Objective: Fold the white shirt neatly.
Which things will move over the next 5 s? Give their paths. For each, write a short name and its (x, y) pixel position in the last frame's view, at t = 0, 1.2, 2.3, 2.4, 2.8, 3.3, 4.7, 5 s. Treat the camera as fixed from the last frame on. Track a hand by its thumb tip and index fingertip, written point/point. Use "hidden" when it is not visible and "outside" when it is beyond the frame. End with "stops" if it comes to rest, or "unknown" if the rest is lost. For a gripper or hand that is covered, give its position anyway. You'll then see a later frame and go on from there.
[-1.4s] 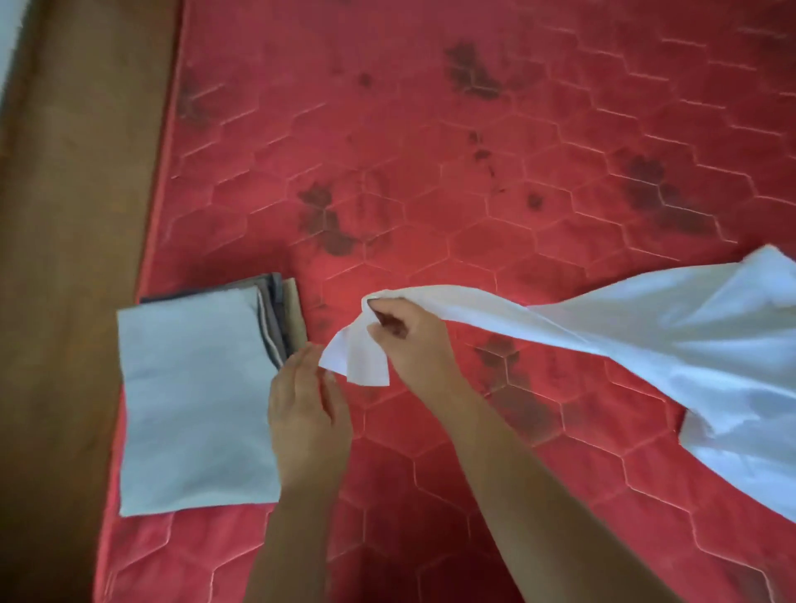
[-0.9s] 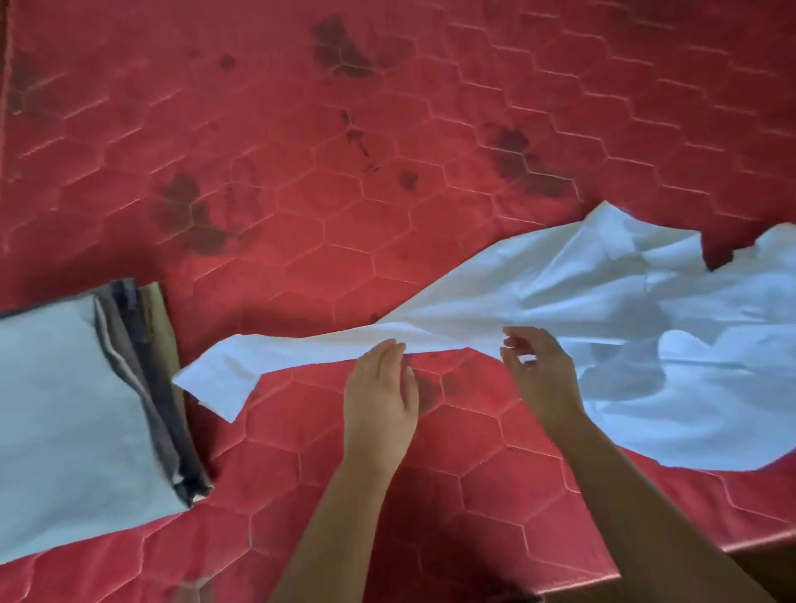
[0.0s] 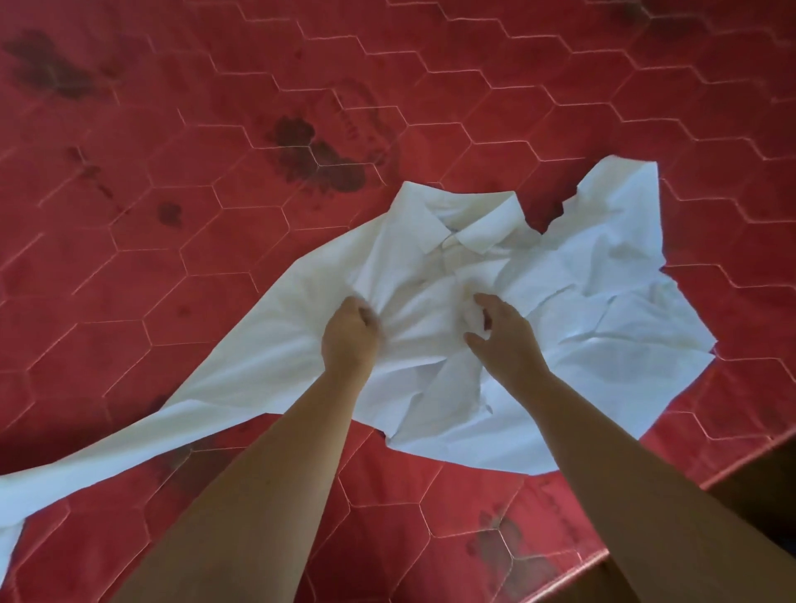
white button-up shirt: (454, 342) (366, 398) hidden hidden hidden hidden (126, 515) (215, 439)
left hand: (365, 314)/(366, 311) (296, 272)/(284, 257) unknown
right hand: (468, 331)/(473, 293) (401, 279)/(430, 254) unknown

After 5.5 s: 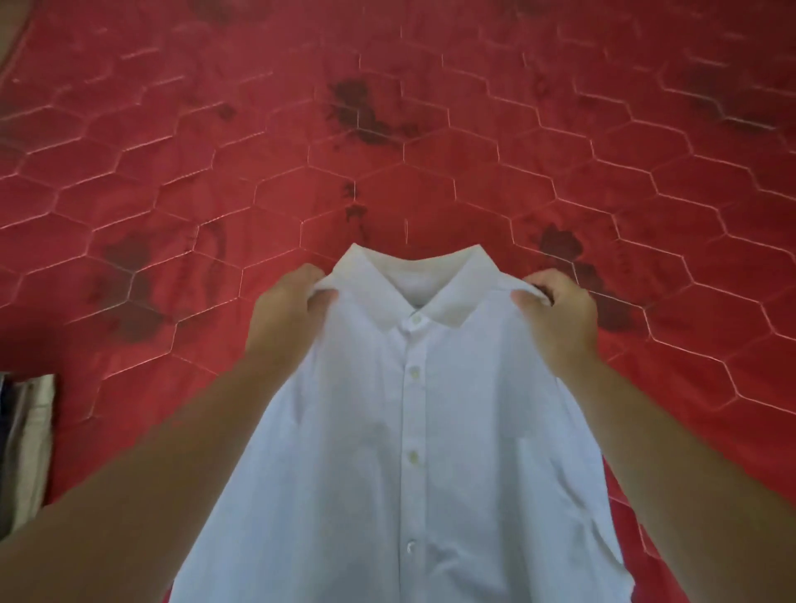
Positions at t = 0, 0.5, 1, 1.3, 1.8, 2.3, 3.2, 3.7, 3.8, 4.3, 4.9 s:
white button-up shirt: (413, 485) (418, 549) (460, 580) (455, 536) (458, 537) (518, 590) outside outside outside outside outside
left hand: (329, 288)/(326, 282) (490, 454)/(480, 418) (489, 484)/(469, 436) (506, 496)/(488, 446) (579, 548)/(565, 472) (606, 555)/(581, 503) outside outside outside outside outside
right hand: (518, 294)/(515, 286) (595, 445)/(608, 422) (734, 488)/(728, 485) (733, 517)/(753, 490) outside outside outside (171, 594)/(175, 556) (161, 569)/(169, 528) outside outside

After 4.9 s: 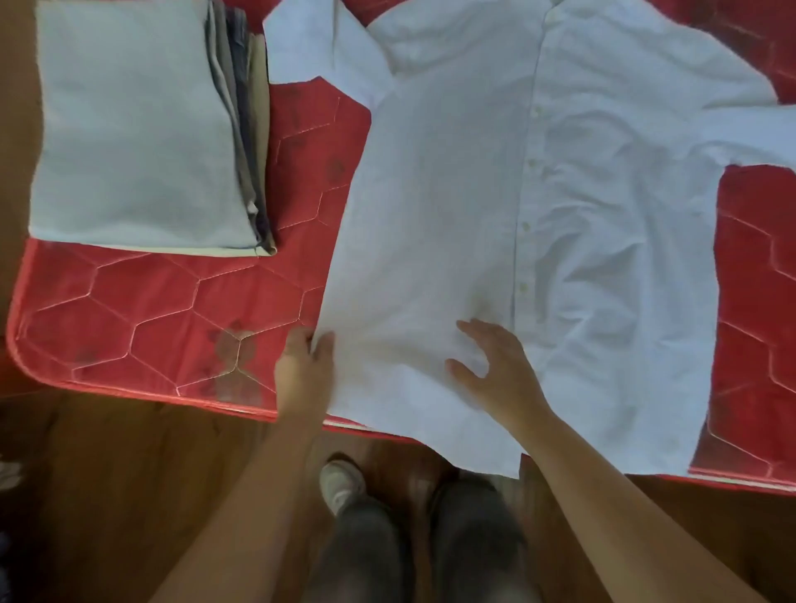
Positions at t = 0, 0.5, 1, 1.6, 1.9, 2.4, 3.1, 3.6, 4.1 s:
white button-up shirt: (529, 211) (514, 224) (512, 232) (521, 232) (521, 232) (529, 201) (530, 202) (514, 204) (511, 209)
left hand: (325, 332)/(324, 336) (324, 384)/(315, 379) (308, 386)/(308, 387) (346, 401)/(336, 354) (347, 412)/(325, 384) (540, 418)/(537, 369) (544, 417)/(533, 380) (528, 424)/(525, 373) (338, 399)/(310, 374)
right hand: (447, 354)/(456, 314) (398, 393)/(411, 344) (396, 391)/(413, 343) (430, 453)/(439, 387) (454, 445)/(456, 414) (668, 448)/(701, 435) (718, 465)/(711, 466) (678, 459)/(682, 456) (546, 431)/(554, 403)

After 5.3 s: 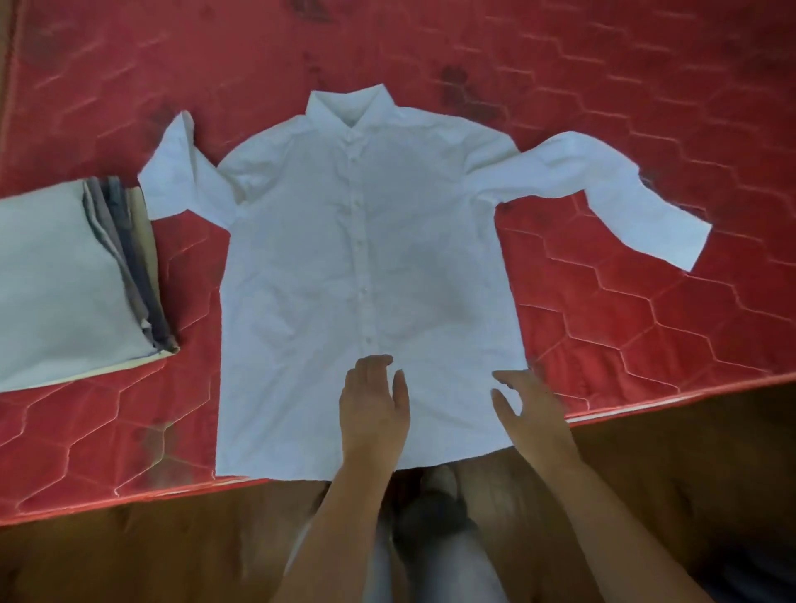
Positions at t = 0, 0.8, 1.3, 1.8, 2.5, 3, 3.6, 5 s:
white button-up shirt: (363, 280) (363, 280) (367, 229) (435, 196) (384, 260) (352, 268) (356, 270) (361, 267)
left hand: (395, 371)/(389, 358) (544, 243)/(528, 245) (593, 214)/(572, 218) (655, 220)/(652, 202) (412, 80)/(424, 77) (188, 281)/(213, 275) (272, 298)/(269, 288) (333, 261)/(318, 236)
right hand: (489, 391)/(486, 373) (681, 262)/(696, 258) (683, 226)/(681, 229) outside (470, 114)/(474, 107) (248, 292)/(252, 291) (334, 267)/(327, 256) (473, 218)/(476, 214)

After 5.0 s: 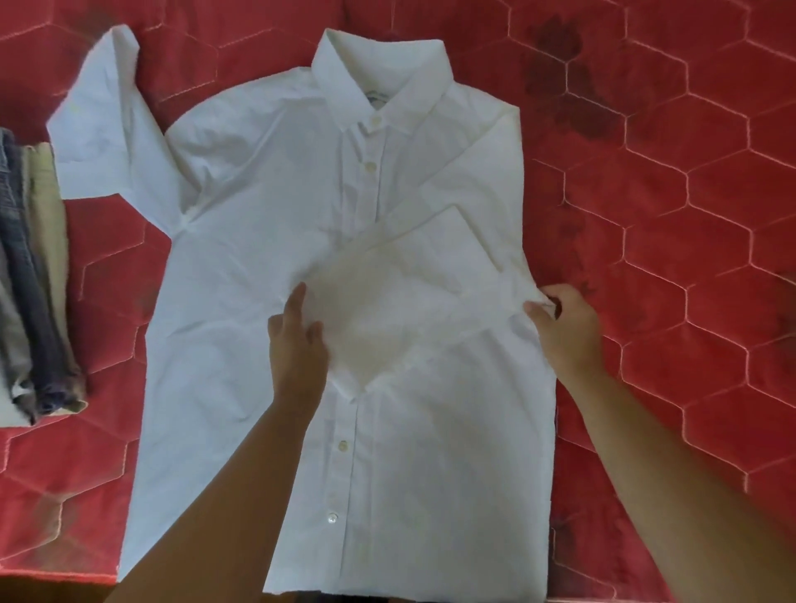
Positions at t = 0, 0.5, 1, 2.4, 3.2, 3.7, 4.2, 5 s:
white button-up shirt: (354, 329) (375, 317) (391, 297) (290, 281) (170, 252) hidden (308, 469) (331, 419)
left hand: (314, 323)/(298, 279) (480, 221)/(472, 192) (515, 170)/(522, 132) (111, 191)/(94, 159) outside outside (213, 385)/(243, 345) (189, 350)/(190, 315)
right hand: (530, 300)/(536, 289) (556, 307)/(555, 301) (553, 281)/(549, 266) (173, 212)/(178, 192) (147, 190)/(156, 160) outside (557, 588)/(553, 549) (423, 424)/(412, 410)

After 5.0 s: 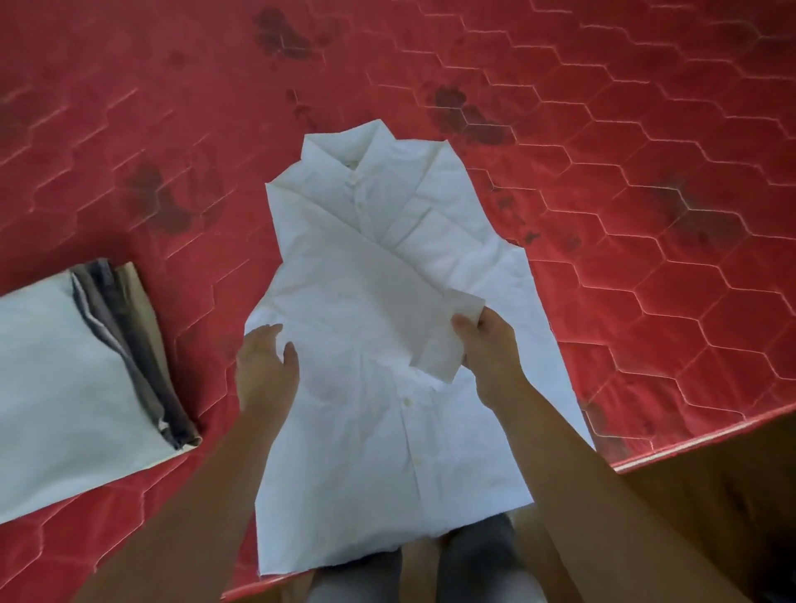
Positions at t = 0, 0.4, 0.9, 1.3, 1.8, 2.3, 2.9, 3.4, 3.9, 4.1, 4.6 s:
white button-up shirt: (398, 342) (378, 328) (378, 311) (363, 296) (356, 291) (352, 289) (384, 312) (384, 312) (384, 312) (384, 312) (380, 290)
left hand: (285, 345)/(277, 326) (254, 324)/(246, 306) (256, 312)/(258, 298) (254, 325)/(252, 329) (232, 322)/(239, 335) (242, 309)/(244, 316) (276, 275)/(253, 262) (327, 293)/(317, 270) (340, 287)/(326, 273) (325, 239)/(315, 233) (291, 182)/(283, 169)
right hand: (456, 322)/(446, 318) (339, 285)/(340, 272) (328, 258)/(324, 244) (284, 211)/(297, 196) (265, 202)/(266, 201) (254, 185)/(259, 174) (296, 246)/(293, 226) (352, 295)/(355, 266) (425, 278)/(431, 260) (411, 224)/(416, 211) (408, 149)/(411, 135)

